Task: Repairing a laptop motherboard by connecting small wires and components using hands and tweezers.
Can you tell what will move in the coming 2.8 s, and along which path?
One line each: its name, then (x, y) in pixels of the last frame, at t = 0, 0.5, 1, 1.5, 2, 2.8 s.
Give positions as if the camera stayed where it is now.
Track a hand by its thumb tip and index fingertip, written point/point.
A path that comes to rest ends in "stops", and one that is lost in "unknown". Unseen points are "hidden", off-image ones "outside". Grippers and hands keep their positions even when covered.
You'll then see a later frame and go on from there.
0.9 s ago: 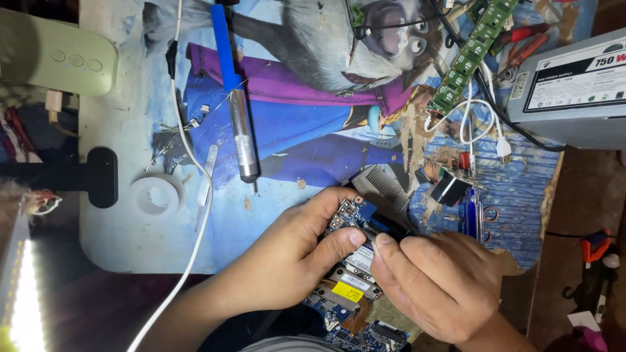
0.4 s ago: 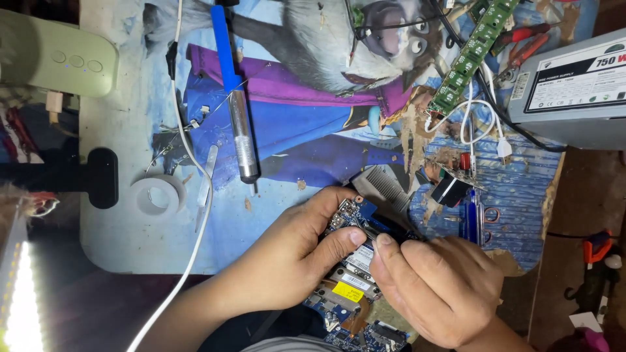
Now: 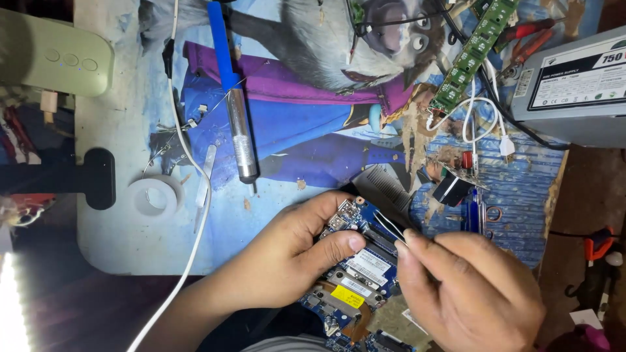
black-handled metal tweezers: (396, 232) (388, 237) (381, 240) (375, 237) (376, 236) (387, 241)
right hand: (402, 248)/(410, 237) (399, 250)/(406, 237) (394, 252)/(395, 240) (388, 254)/(388, 238) (385, 258)/(388, 238) (396, 254)/(405, 241)

